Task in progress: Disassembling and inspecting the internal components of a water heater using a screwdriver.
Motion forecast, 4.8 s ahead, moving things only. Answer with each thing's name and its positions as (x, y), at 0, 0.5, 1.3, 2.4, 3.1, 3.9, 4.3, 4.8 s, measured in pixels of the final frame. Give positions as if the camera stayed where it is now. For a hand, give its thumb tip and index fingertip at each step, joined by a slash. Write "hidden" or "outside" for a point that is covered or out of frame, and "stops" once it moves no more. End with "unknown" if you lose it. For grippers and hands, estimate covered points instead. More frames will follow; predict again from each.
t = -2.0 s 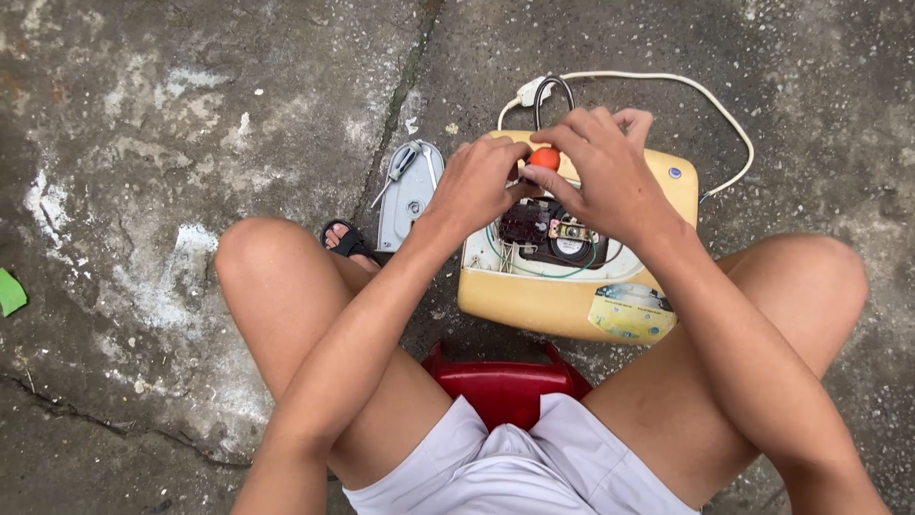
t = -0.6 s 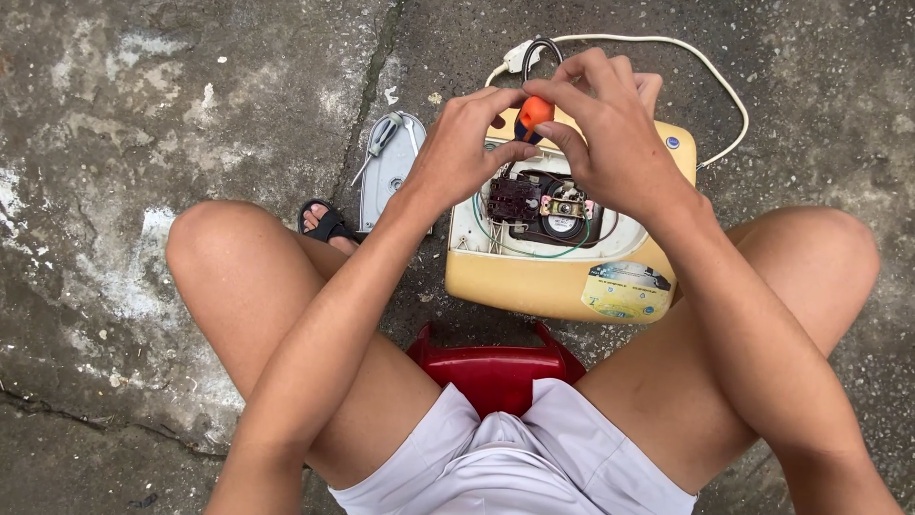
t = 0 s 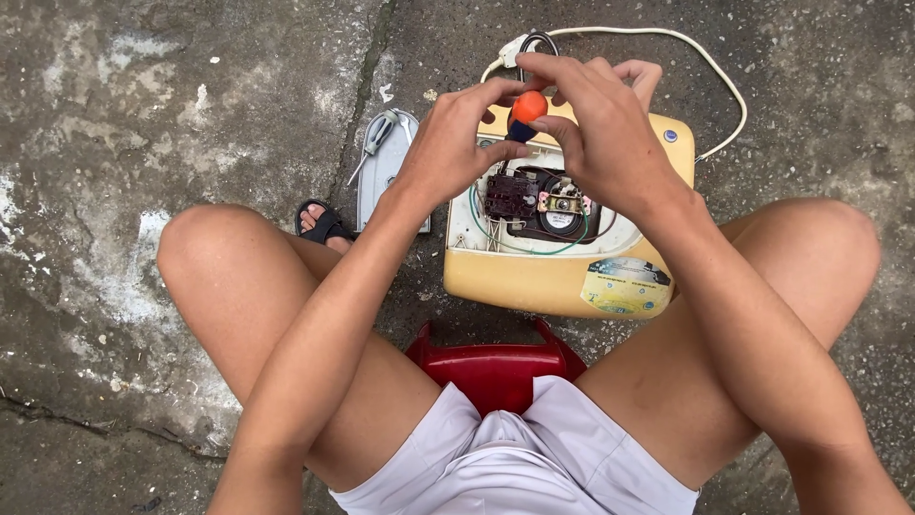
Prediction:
orange and blue screwdriver: (526, 117) (525, 124) (524, 126) (524, 122) (515, 134) (527, 117) (530, 119) (536, 133)
left hand: (535, 157)/(526, 95) (544, 162)/(506, 119) (535, 160)/(530, 98) (546, 155)/(507, 112) (540, 165)/(507, 107) (533, 157)/(529, 91) (529, 159)/(511, 111) (523, 158)/(516, 123)
right hand: (539, 119)/(520, 67) (515, 126)/(529, 106) (533, 135)/(517, 61) (522, 125)/(535, 100) (499, 152)/(529, 119) (529, 125)/(534, 69) (502, 131)/(532, 96) (501, 132)/(533, 80)

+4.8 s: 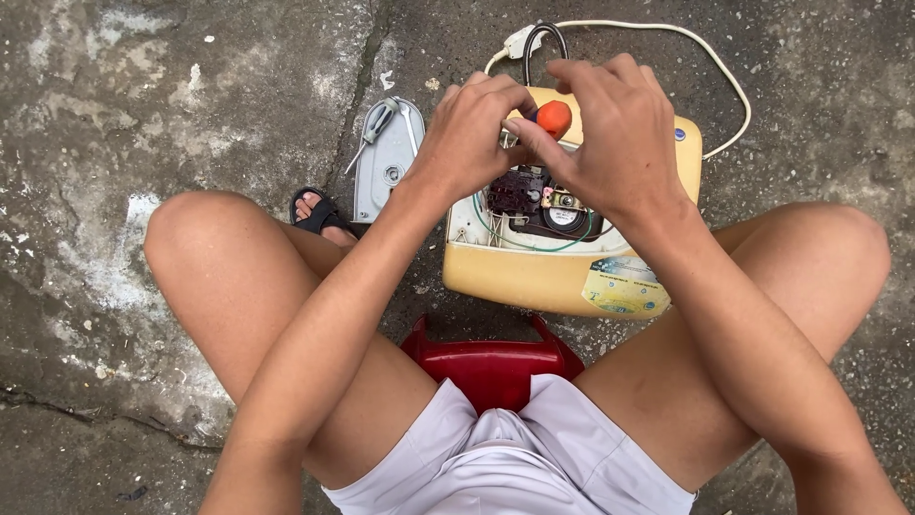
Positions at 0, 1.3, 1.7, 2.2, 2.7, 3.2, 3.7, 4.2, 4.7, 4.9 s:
orange and blue screwdriver: (549, 124) (541, 122) (537, 146) (543, 145) (553, 149) (546, 145) (551, 143) (552, 142) (556, 137) (551, 144)
left hand: (533, 150)/(527, 113) (517, 172)/(525, 117) (501, 166)/(497, 106) (493, 173)/(486, 131) (489, 174)/(479, 148) (489, 178)/(483, 154) (491, 188)/(482, 162) (491, 197)/(483, 165) (490, 199)/(480, 170) (492, 204)/(477, 177)
right hand: (514, 122)/(550, 69) (510, 136)/(537, 99) (539, 150)/(533, 80) (547, 152)/(539, 91) (569, 160)/(560, 75) (549, 128)/(569, 77) (560, 150)/(566, 46) (548, 153)/(566, 42) (525, 149)/(573, 22) (562, 114)/(586, 53)

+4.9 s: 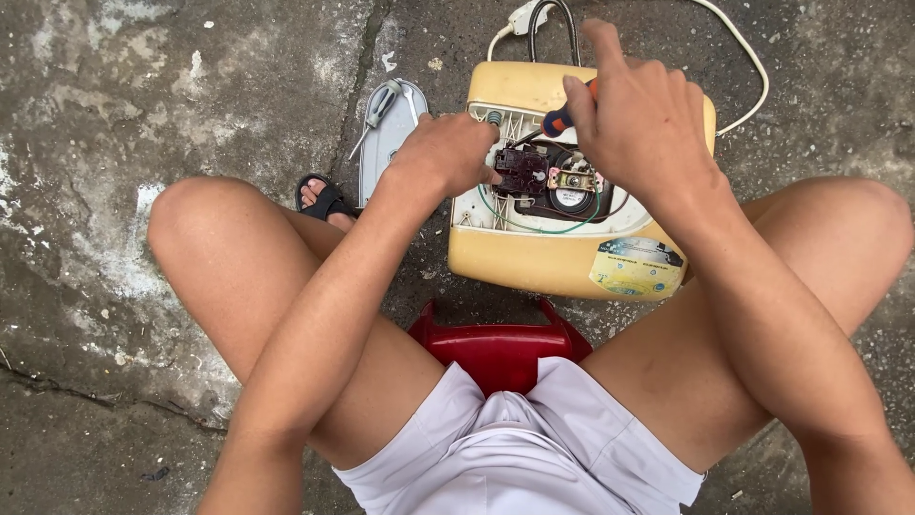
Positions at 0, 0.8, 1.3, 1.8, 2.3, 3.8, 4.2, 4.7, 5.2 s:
orange and blue screwdriver: (558, 122) (556, 90) (553, 99) (540, 111) (534, 110) (532, 106) (520, 117) (527, 119) (526, 111)
left hand: (498, 186)/(482, 159) (500, 183)/(485, 158) (493, 180)/(477, 157) (493, 182)/(474, 160) (492, 185)/(468, 161) (493, 191)/(469, 173) stops
right hand: (569, 90)/(594, 24) (515, 89)/(575, 55) (513, 76)/(574, 5) (504, 90)/(569, 51) (506, 64)/(560, 63) (510, 125)/(516, 37) (514, 135)/(488, 37) (500, 128)/(500, 34) (481, 111)/(519, 39)

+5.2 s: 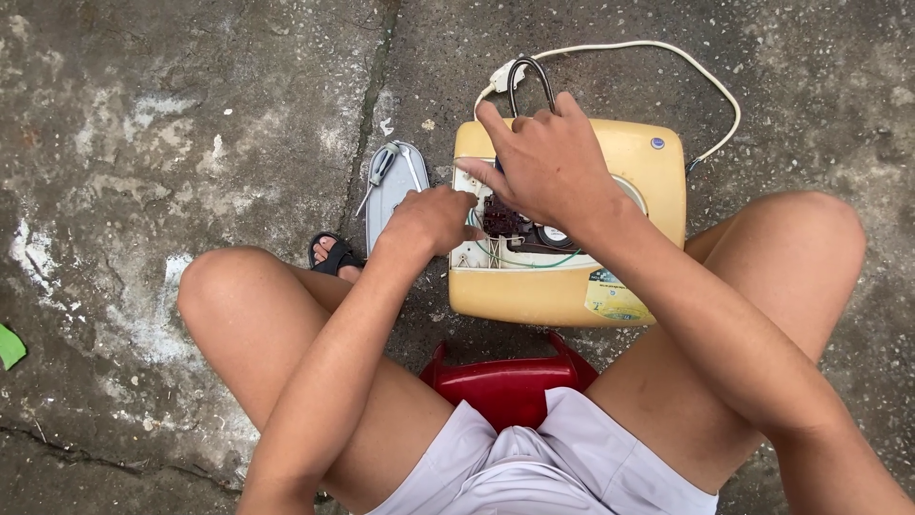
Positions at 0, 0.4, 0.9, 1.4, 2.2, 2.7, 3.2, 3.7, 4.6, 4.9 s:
orange and blue screwdriver: (499, 164) (501, 161) (513, 149) (518, 148) (508, 157) (500, 162) (508, 163) (515, 142) (494, 170) (496, 173)
left hand: (482, 236)/(466, 219) (481, 237)/(464, 219) (480, 235)/(462, 218) (480, 234)/(457, 219) (507, 188)/(498, 155) (480, 190)/(476, 165) (464, 189)/(459, 164) (460, 193)/(456, 168) (472, 201)/(465, 171) (472, 204)/(464, 176)
right hand: (459, 169)/(485, 107) (459, 173)/(488, 110) (469, 159)/(481, 95) (487, 140)/(494, 59) (473, 149)/(464, 116) (473, 111)/(515, 90) (491, 120)/(520, 87) (498, 149)/(504, 53) (491, 149)/(488, 98) (469, 124)/(523, 116)

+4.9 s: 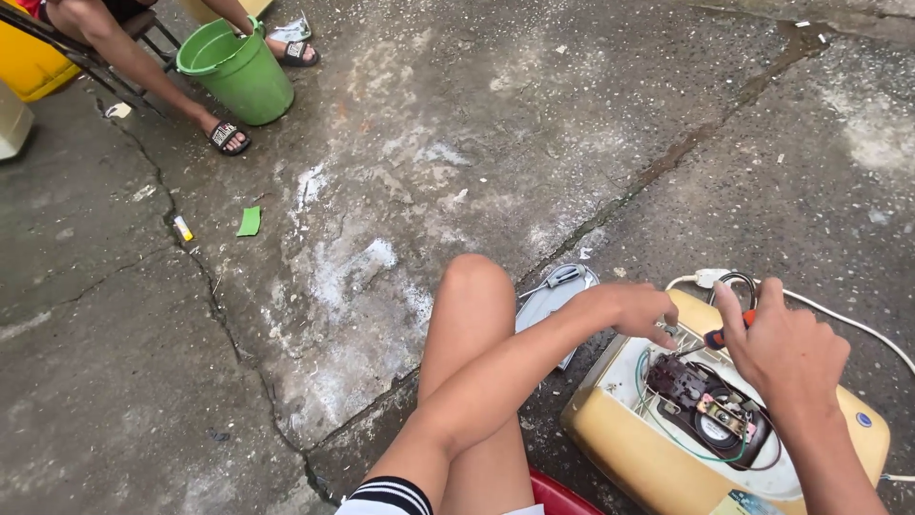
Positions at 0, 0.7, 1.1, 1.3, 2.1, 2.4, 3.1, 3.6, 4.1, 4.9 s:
orange and blue screwdriver: (716, 339) (732, 340) (725, 334) (723, 338) (721, 340) (735, 331) (729, 334) (726, 336) (724, 338) (729, 344)
left hand: (677, 348)/(673, 326) (673, 355)/(670, 328) (669, 358)/(666, 332) (670, 358)/(666, 332) (668, 357)/(664, 334) (668, 358)/(663, 334) (665, 353)/(659, 330) (661, 352)/(657, 330) stops
right hand: (721, 292)/(765, 314) (713, 329)/(740, 286) (722, 327)/(747, 285) (718, 303)/(766, 310) (720, 304)/(755, 288) (710, 327)/(746, 258) (728, 339)/(742, 274) (725, 332)/(737, 279) (723, 347)/(726, 271) (734, 310)/(754, 298)

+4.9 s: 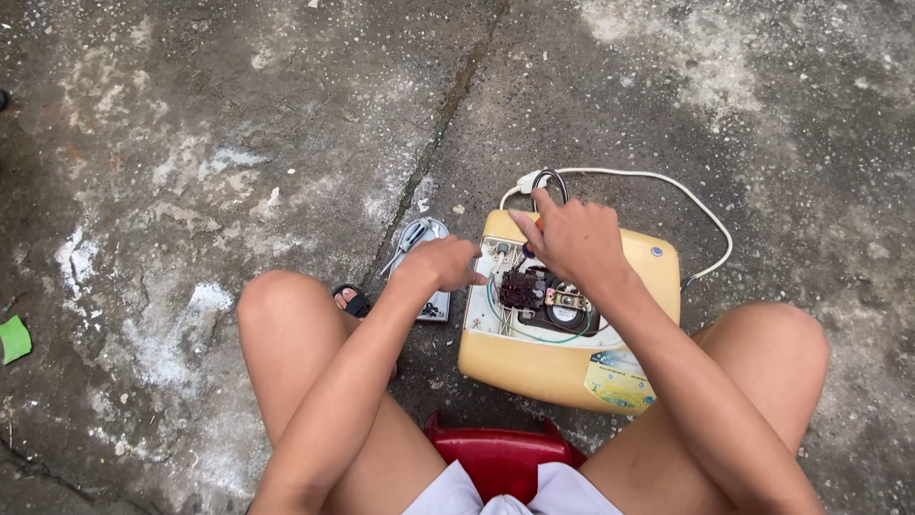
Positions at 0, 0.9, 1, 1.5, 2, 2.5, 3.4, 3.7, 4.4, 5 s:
orange and blue screwdriver: (530, 246) (567, 228) (573, 222) (589, 206) (618, 192) (630, 181) (653, 174) (644, 204) (636, 272) (667, 252)
small screw: hidden (496, 256) (492, 254) (485, 237) hidden hidden hidden hidden hidden hidden
left hand: (486, 280)/(479, 260) (477, 273)/(477, 241) (480, 275)/(484, 237) (483, 246)/(481, 242) (422, 260)/(416, 256) (408, 252)/(399, 244) (410, 254)/(401, 245) (424, 256)/(417, 233) (475, 275)/(473, 253) (526, 311)/(522, 274)
right hand: (519, 216)/(535, 197) (587, 202)/(594, 169) (596, 195)/(602, 165) (624, 170)/(631, 152) (664, 157)/(660, 138) (676, 153)/(670, 134) (702, 146)/(710, 146) (685, 167)/(706, 148) (657, 250)/(655, 242) (700, 235)/(697, 231)

